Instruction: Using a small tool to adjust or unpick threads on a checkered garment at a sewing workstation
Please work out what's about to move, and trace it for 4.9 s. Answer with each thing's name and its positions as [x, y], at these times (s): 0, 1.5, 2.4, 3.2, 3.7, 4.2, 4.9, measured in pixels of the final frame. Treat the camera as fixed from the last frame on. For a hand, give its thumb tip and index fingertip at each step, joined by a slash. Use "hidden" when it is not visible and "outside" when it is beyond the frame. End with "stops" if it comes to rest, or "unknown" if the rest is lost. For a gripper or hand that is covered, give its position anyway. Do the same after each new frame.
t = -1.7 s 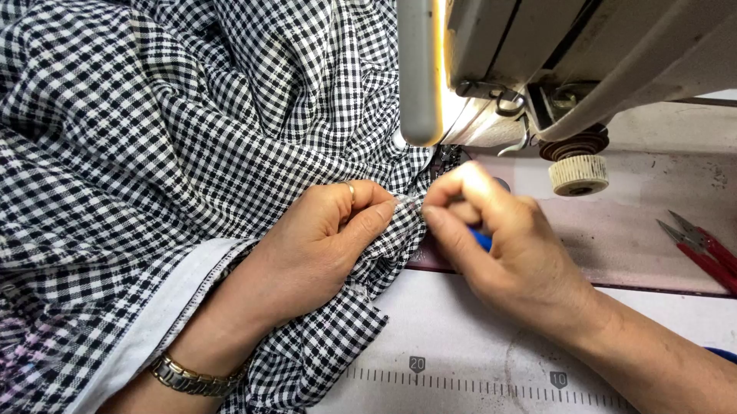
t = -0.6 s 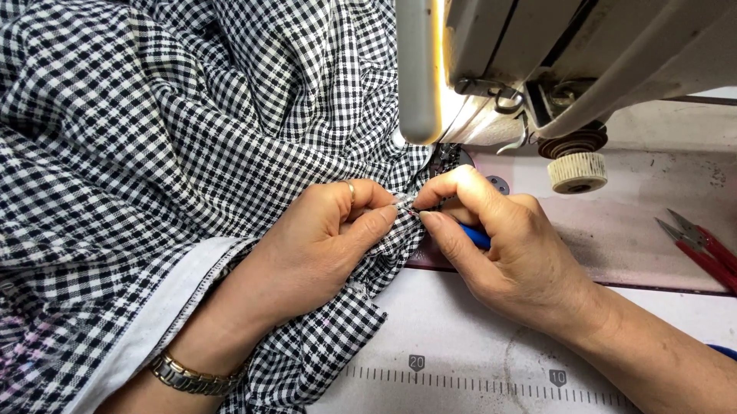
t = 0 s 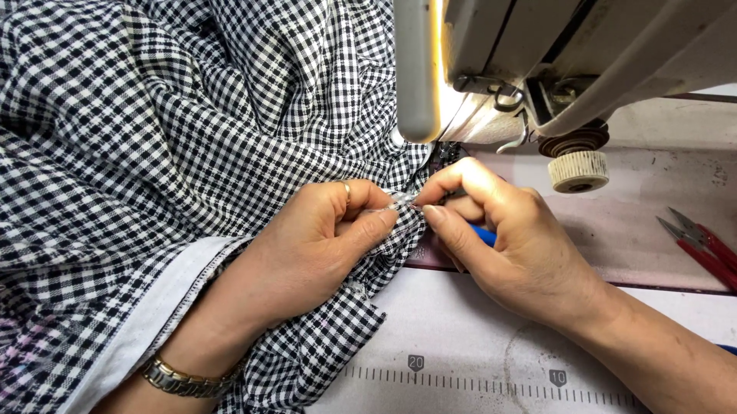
black and white checkered garment: [217, 160] [201, 162] [204, 163] stops
blue seam ripper: [477, 232] [450, 263] stops
left hand: [399, 216]/[399, 239] [375, 245]/[383, 243] [376, 244]/[379, 245] [372, 243]/[388, 239] [373, 245]/[387, 238] [375, 244]/[388, 240] [383, 222]/[383, 242]
right hand: [429, 212]/[427, 206] [402, 241]/[402, 239] [405, 239]/[405, 240] [407, 236]/[406, 237] [405, 238]/[405, 238] [405, 236]/[405, 237] [402, 237]/[390, 213]

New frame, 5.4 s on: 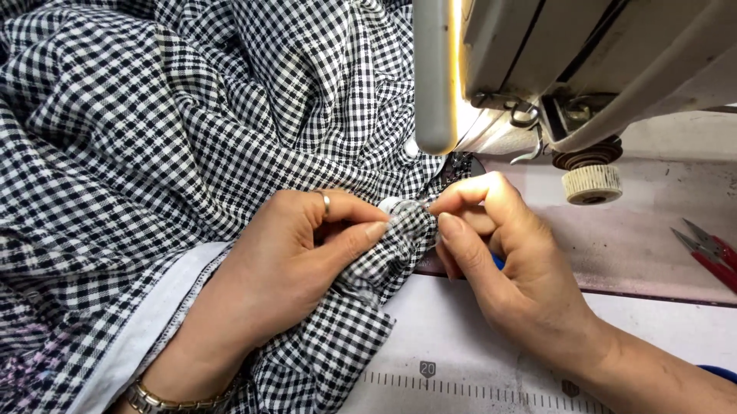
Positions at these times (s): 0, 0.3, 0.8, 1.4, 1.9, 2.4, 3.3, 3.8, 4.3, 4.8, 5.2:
blue seam ripper: [494, 260] [488, 259] [490, 260] [475, 261] [474, 261] [470, 257] [488, 245] [484, 232] [482, 237] [426, 253] [485, 205]
left hand: [384, 230]/[400, 230] [380, 232]/[386, 229] [396, 239]/[400, 228] [394, 232]/[404, 226] [394, 233]/[404, 228] [400, 225]/[407, 234] [414, 241]/[410, 245] [404, 244]/[406, 243] [405, 249]/[407, 249] [406, 251]/[408, 260] [403, 245]/[403, 254]
right hand: [444, 224]/[439, 216] [439, 227]/[432, 221] [439, 227]/[414, 214] [428, 240]/[422, 229] [427, 240]/[421, 233] [426, 239]/[426, 232] [436, 220]/[441, 227] [424, 240]/[440, 214] [436, 232]/[445, 232] [419, 252]/[406, 248] [459, 214]/[470, 208]

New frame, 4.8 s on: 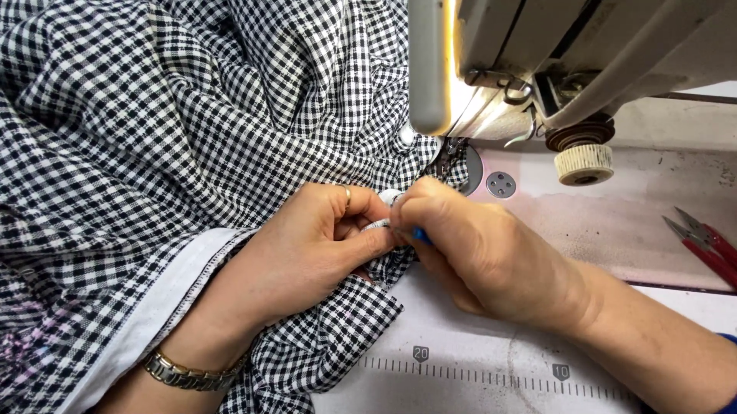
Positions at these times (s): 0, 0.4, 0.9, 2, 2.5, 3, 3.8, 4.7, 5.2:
blue seam ripper: [421, 235] [480, 189] [475, 236] [473, 240] stops
left hand: [402, 235]/[404, 244] [399, 230]/[398, 239] [398, 228]/[405, 222] [394, 212]/[404, 224] [393, 211]/[403, 227] [393, 211]/[403, 227] [393, 208]/[403, 230] [392, 208]/[399, 233] [393, 210]/[406, 230]
right hand: [414, 234]/[402, 230] [454, 199]/[466, 192] [428, 220]/[428, 210] [426, 223]/[425, 219] [427, 225]/[427, 223] [426, 225]/[425, 224] [424, 225]/[426, 226] stops

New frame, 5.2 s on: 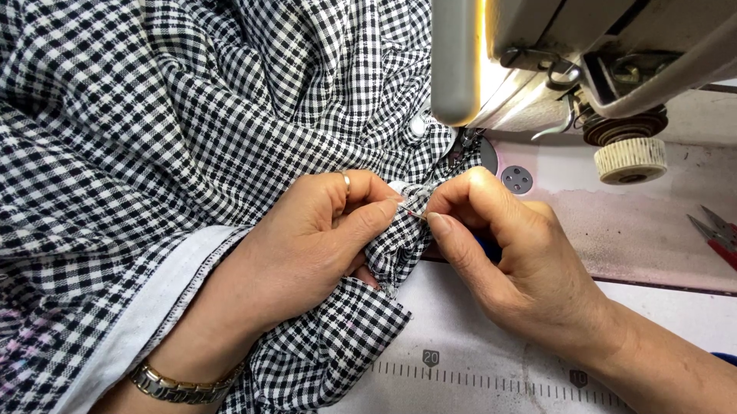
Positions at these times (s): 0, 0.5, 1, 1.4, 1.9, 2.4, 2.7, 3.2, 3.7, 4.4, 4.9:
black and white checkered garment: [233, 151] [231, 150] [226, 148] [222, 147] [226, 147] [229, 148] [230, 149] [231, 150] [229, 149] [221, 145] [215, 149]
blue seam ripper: [486, 244] [479, 242] [490, 241] [503, 241] [490, 246] [488, 245] [488, 244] [486, 242] [480, 237] [503, 216] [489, 202]
left hand: [403, 207]/[416, 228] [403, 209]/[419, 230] [413, 230]/[420, 236] [404, 214]/[417, 216] [402, 204]/[415, 219] [402, 203]/[415, 219] [405, 203]/[415, 221] [405, 205]/[413, 227] [409, 209]/[416, 229] [403, 201]/[414, 217] [409, 222]/[435, 205]
right hand: [433, 223]/[435, 228] [428, 221]/[430, 222] [434, 210]/[432, 214] [444, 212]/[436, 206] [437, 222]/[429, 215] [435, 221]/[431, 217] [436, 221]/[432, 216] [435, 225]/[431, 220] [432, 218]/[433, 220] [456, 220]/[450, 190] [441, 212]/[426, 179]

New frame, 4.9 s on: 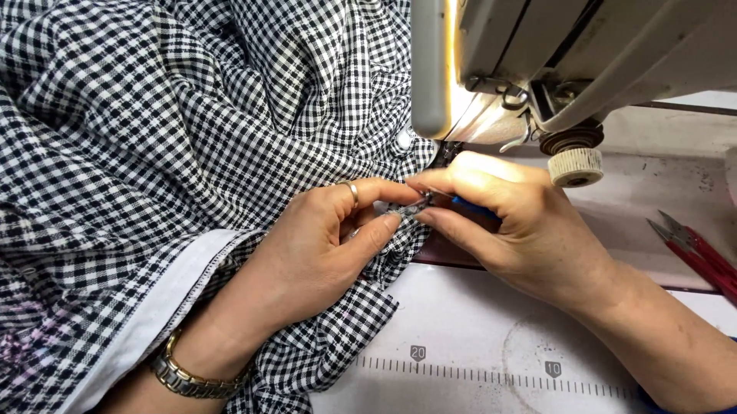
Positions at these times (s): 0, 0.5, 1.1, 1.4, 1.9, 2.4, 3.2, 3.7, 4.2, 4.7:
blue seam ripper: [468, 205] [439, 237] [484, 206] [493, 237] [473, 246] [469, 246] [477, 244] stops
left hand: [397, 224]/[420, 208] [397, 228]/[406, 238] [401, 227]/[393, 228] [387, 195]/[367, 237] [385, 195]/[363, 237] [386, 202]/[372, 235] [388, 207]/[390, 230] [389, 208]/[389, 230] [390, 211]/[387, 233] [390, 208]/[393, 229]
right hand: [425, 214]/[411, 185] [425, 235]/[421, 223] [445, 208]/[452, 207] [440, 209]/[410, 224] [419, 226]/[412, 222] [418, 226]/[409, 219] stops

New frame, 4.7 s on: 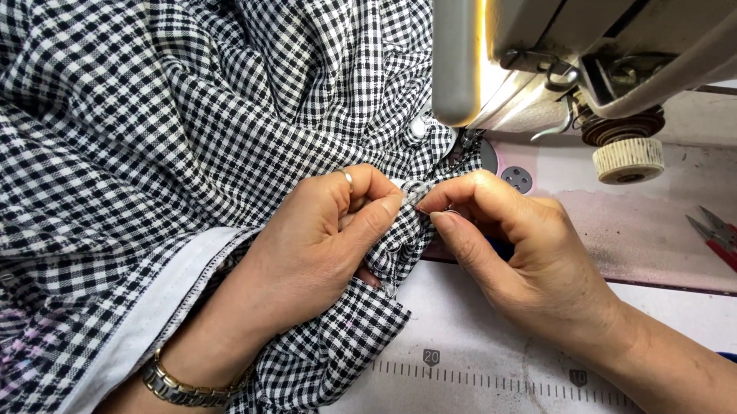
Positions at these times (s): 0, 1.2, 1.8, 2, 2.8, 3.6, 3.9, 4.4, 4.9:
left hand: [403, 204]/[405, 226] [405, 203]/[407, 229] [404, 204]/[403, 231] [404, 204]/[406, 232] [404, 199]/[406, 229] [399, 198]/[410, 232] [398, 202]/[411, 229] [406, 209]/[410, 224] [403, 210]/[421, 224]
right hand: [438, 220]/[425, 213] [439, 223]/[425, 216] [433, 226]/[425, 217] [433, 225]/[426, 217] [439, 222]/[425, 215] [436, 221]/[425, 217] [441, 221]/[436, 217] [450, 207]/[446, 203] [444, 202]/[439, 197]

